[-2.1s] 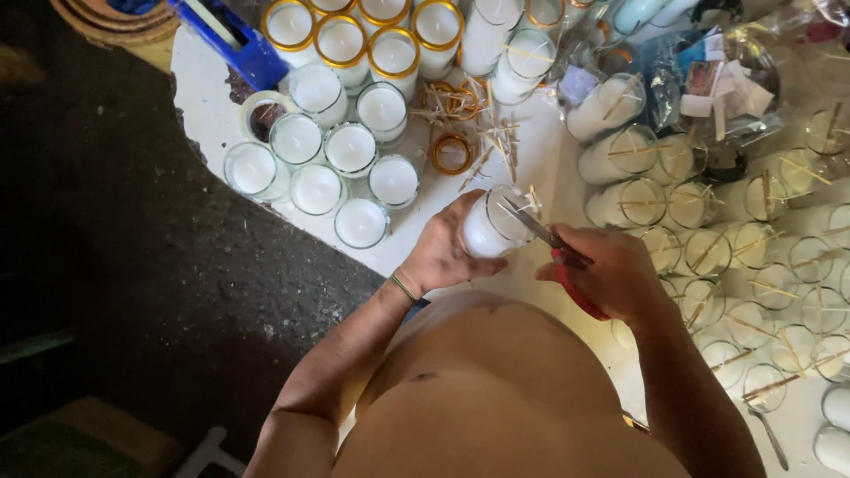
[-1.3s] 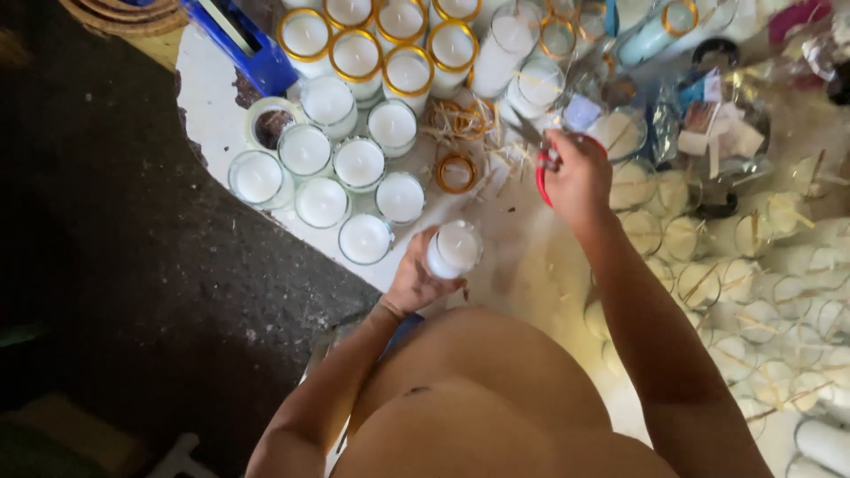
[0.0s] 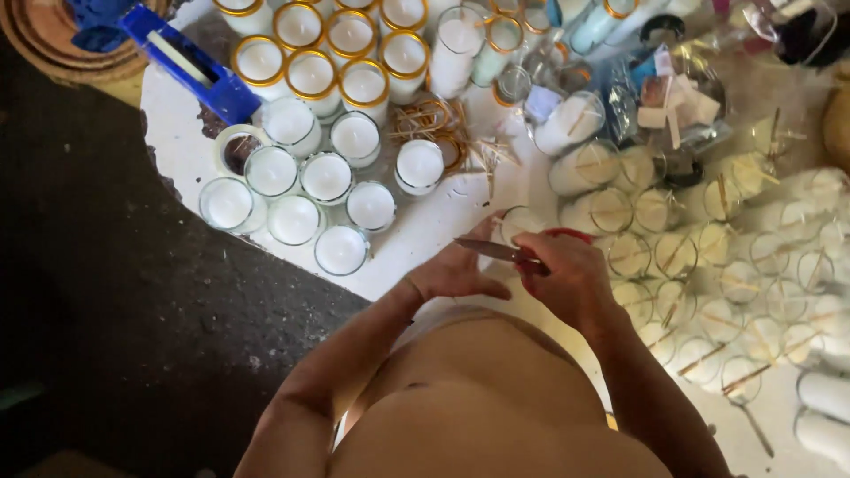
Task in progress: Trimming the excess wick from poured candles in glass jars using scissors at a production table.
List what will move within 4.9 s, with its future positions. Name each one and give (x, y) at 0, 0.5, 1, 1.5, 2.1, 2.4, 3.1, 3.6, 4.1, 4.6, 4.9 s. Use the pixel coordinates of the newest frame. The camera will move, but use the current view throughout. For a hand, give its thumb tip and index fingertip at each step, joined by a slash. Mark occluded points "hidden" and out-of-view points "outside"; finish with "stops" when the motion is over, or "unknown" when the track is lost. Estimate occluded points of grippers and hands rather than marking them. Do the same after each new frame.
red-handled scissors: (518, 255) (558, 290) (540, 276) (533, 256) (548, 108) (542, 107) (518, 269) (563, 289) (548, 266) (530, 243) (582, 170)
white candle in glass jar: (519, 230) (482, 235) (483, 244) (460, 240) (428, 229) (425, 214) (418, 196) stops
white candle in glass jar: (571, 122) (571, 122) (571, 122) (571, 122) (544, 131) (538, 137) (497, 235) (485, 242) (483, 240) (449, 251) (406, 262)
left hand: (514, 287)/(512, 229) (491, 272)/(471, 209) (496, 277)/(474, 219) (467, 273)/(445, 215) (440, 258)/(399, 230) (437, 242)/(407, 245) (506, 275)/(495, 204) (494, 277)/(474, 212) (493, 276)/(467, 217) (462, 286)/(432, 228) (420, 289)/(383, 245)
right hand: (522, 267)/(515, 244) (550, 310)/(549, 283) (529, 293)/(531, 263) (521, 273)/(530, 249) (551, 128)/(561, 107) (556, 123)/(554, 103) (516, 264)/(505, 251) (558, 312)/(551, 282) (539, 287)/(538, 252) (526, 253)/(526, 234) (578, 181)/(588, 164)

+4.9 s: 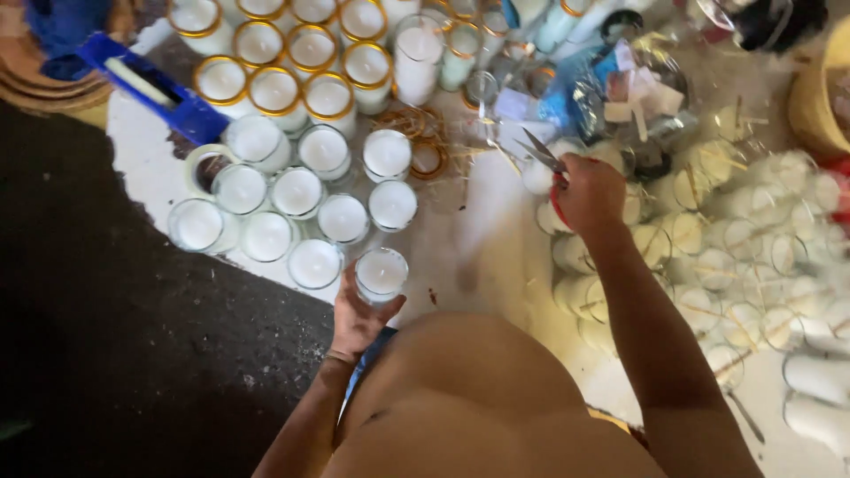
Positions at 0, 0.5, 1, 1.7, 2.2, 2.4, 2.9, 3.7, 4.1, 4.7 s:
red-handled scissors: (555, 169) (530, 173) (519, 256) (534, 271) (530, 262) (532, 257) (583, 221) (559, 205) (538, 251) (556, 280)
white candle in glass jar: (547, 167) (521, 182) (472, 250) (460, 247) (459, 248) (459, 246) (475, 247) (444, 177) stops
white candle in glass jar: (552, 216) (552, 216) (552, 216) (552, 216) (552, 216) (552, 216) (552, 216) (547, 224) (519, 247) (496, 257)
left hand: (401, 298)/(362, 257) (400, 308)/(365, 305) (494, 292)/(475, 221) (483, 290)/(456, 222) (481, 291)/(454, 219) (479, 295)/(451, 221) (480, 281)/(473, 210) (450, 210)/(443, 153) (534, 283)/(517, 210) (497, 295)/(482, 222)
right hand: (552, 180)/(560, 163) (535, 185)/(534, 166) (510, 278)/(506, 240) (523, 294)/(517, 262) (519, 289)/(521, 254) (523, 274)/(526, 255) (583, 226)/(587, 213) (556, 214)/(561, 194) (531, 255)/(531, 233) (549, 313)/(560, 280)

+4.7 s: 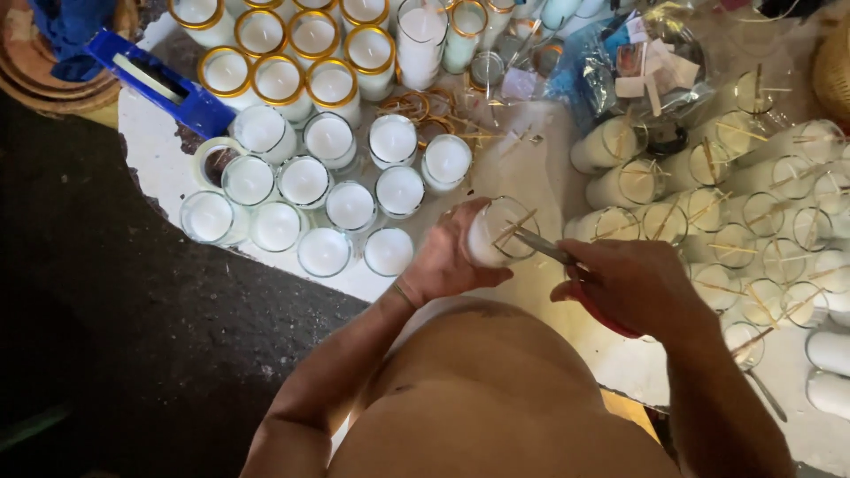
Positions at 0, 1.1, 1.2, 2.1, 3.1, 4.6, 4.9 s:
red-handled scissors: (566, 259) (568, 224) (617, 212) (580, 222) (582, 274) (630, 258) (612, 248)
white candle in glass jar: (501, 232) (480, 218) (476, 223) (460, 208) (451, 194) stops
white candle in glass jar: (604, 228) (604, 228) (604, 228) (575, 234) (510, 227) (356, 298) (356, 302)
left hand: (506, 275)/(490, 202) (503, 260)/(469, 186) (497, 261)/(464, 190) (449, 237)/(460, 189) (503, 272)/(494, 201) (384, 328)/(343, 293) (383, 323)/(340, 289)
right hand: (559, 292)/(570, 259) (563, 237)/(563, 207) (601, 212)/(606, 192) (579, 233)/(587, 212) (571, 305)/(583, 273) (630, 256)/(619, 245) (616, 260)/(613, 247)

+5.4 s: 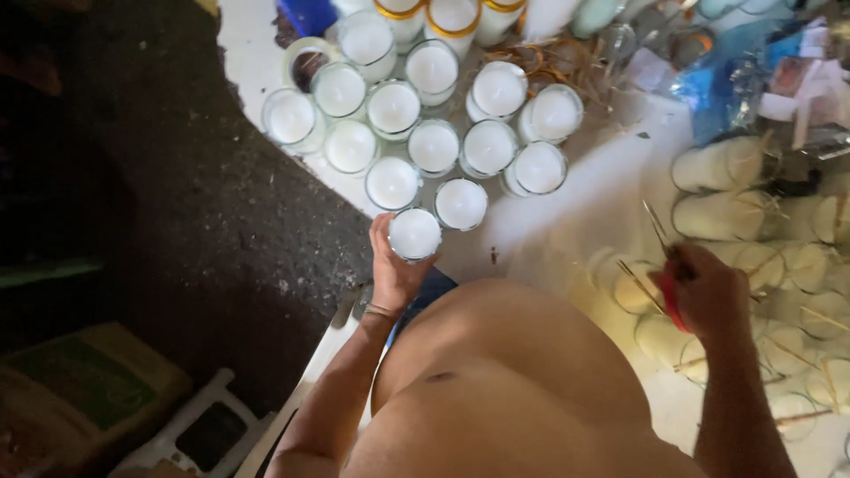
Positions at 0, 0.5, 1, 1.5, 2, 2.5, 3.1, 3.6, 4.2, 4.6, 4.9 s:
red-handled scissors: (668, 256) (660, 223) (652, 296) (631, 273) (654, 251) (703, 159) (704, 171) (750, 286) (664, 272) (669, 253) (698, 241)
white candle in glass jar: (414, 235) (442, 210) stops
white candle in glass jar: (624, 281) (613, 255) (588, 227) (610, 234) (603, 229) (609, 236) (599, 227) stops
white candle in glass jar: (720, 165) (720, 165) (720, 165) (720, 165) (720, 165) (721, 161) (702, 181) (650, 211) (633, 203) (633, 210) (632, 197)
left hand: (436, 252)/(392, 213) (496, 291)/(473, 256) (581, 278)/(574, 190) (596, 282)/(594, 201) (585, 280)/(572, 190) (564, 267)/(605, 208) (574, 264)/(606, 190) (629, 264)/(641, 167) (614, 247)/(623, 160) (616, 253)/(619, 165) (608, 243)/(605, 152)
right hand: (654, 275)/(674, 251) (639, 239)/(655, 211) (646, 320)/(650, 285) (617, 297)/(626, 256) (646, 259)/(657, 239) (703, 169)/(715, 158) (703, 181)/(708, 173) (691, 317)/(739, 279) (632, 294)/(654, 255) (647, 272)/(668, 240) (668, 250)/(697, 221)

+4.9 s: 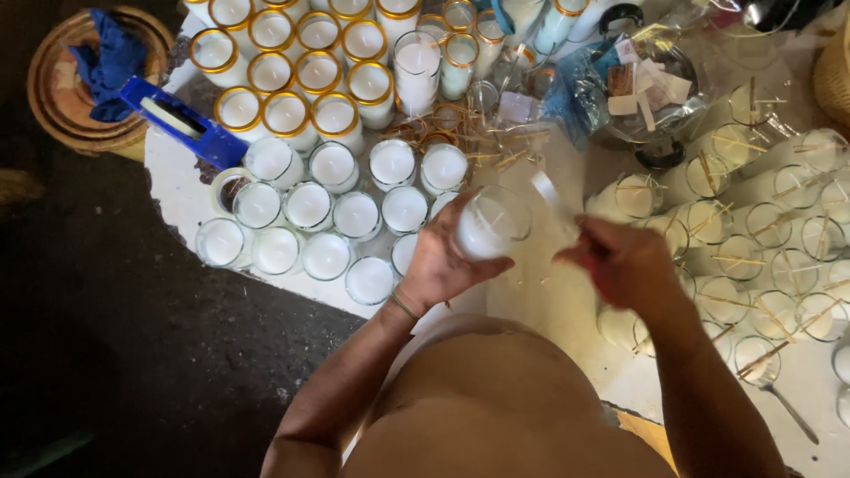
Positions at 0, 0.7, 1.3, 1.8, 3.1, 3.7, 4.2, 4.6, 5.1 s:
red-handled scissors: (579, 235) (617, 204) (603, 203) (587, 228) (567, 249) (658, 224) (628, 240) (611, 236) (621, 252)
white candle in glass jar: (490, 223) (529, 192) (488, 168) (489, 161) stops
white candle in glass jar: (623, 199) (610, 201) (600, 208) (565, 228) (513, 232) (538, 173) (507, 212) (505, 206) (497, 208)
white candle in glass jar: (660, 235) (660, 235) (660, 235) (660, 235) (660, 235) (660, 235) (638, 235) (624, 236) (595, 221)
left hand: (504, 262)/(472, 191) (534, 227)/(537, 158) (497, 205)/(497, 147) (589, 276)/(569, 189) (524, 273)/(511, 191) (554, 215)/(530, 137) (508, 238)/(516, 187) (522, 234)/(513, 183) (588, 276)/(566, 199)
right hand: (561, 250)/(571, 220) (618, 213)/(624, 196) (607, 215)/(609, 193) (583, 231)/(579, 207) (554, 272)/(566, 243) (634, 241)/(660, 225) (629, 251)/(631, 239) (613, 245)/(617, 231) (604, 263)/(606, 232)

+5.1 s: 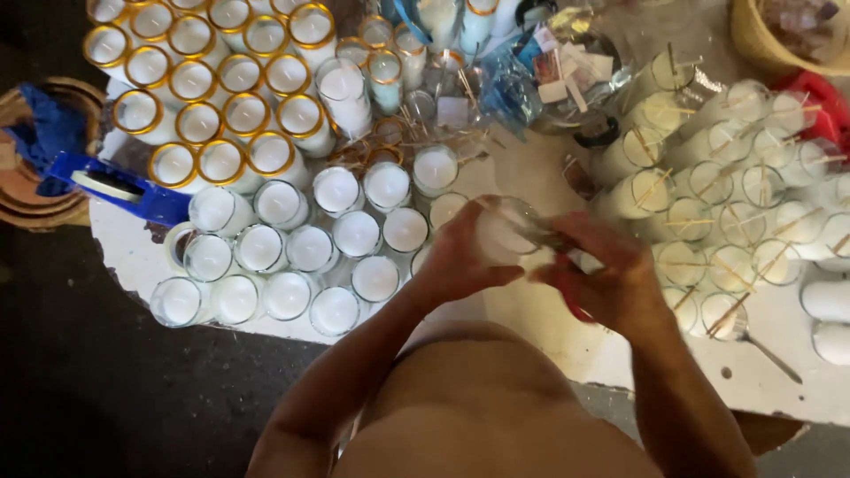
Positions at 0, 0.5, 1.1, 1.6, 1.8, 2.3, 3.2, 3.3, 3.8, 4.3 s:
red-handled scissors: (558, 246) (544, 272) (536, 263) (536, 246) (585, 260) (647, 291) (580, 298) (574, 300) (526, 297) (607, 324)
white candle in glass jar: (505, 230) (466, 236) (446, 232) (453, 237) (431, 261) (417, 331) (397, 319) (396, 318) (384, 311) (384, 311)
white candle in glass jar: (593, 306) (593, 306) (593, 306) (593, 306) (593, 306) (593, 306) (572, 310) (565, 314) (533, 307) (493, 300)
left hand: (534, 272)/(503, 199) (491, 262)/(464, 197) (476, 262)/(441, 194) (476, 270)/(440, 203) (459, 299)/(416, 224) (439, 350)/(403, 303) (419, 332)/(389, 302) (418, 333)/(390, 301) (458, 341)/(430, 283) (513, 338)/(472, 266)
right hand: (546, 257)/(539, 229) (534, 302)/(544, 271) (534, 292)/(525, 248) (513, 274)/(526, 240) (559, 269)/(577, 245) (628, 300)/(643, 288) (588, 311)/(585, 306) (579, 313)/(578, 302) (529, 315)/(525, 293) (589, 359)/(597, 314)

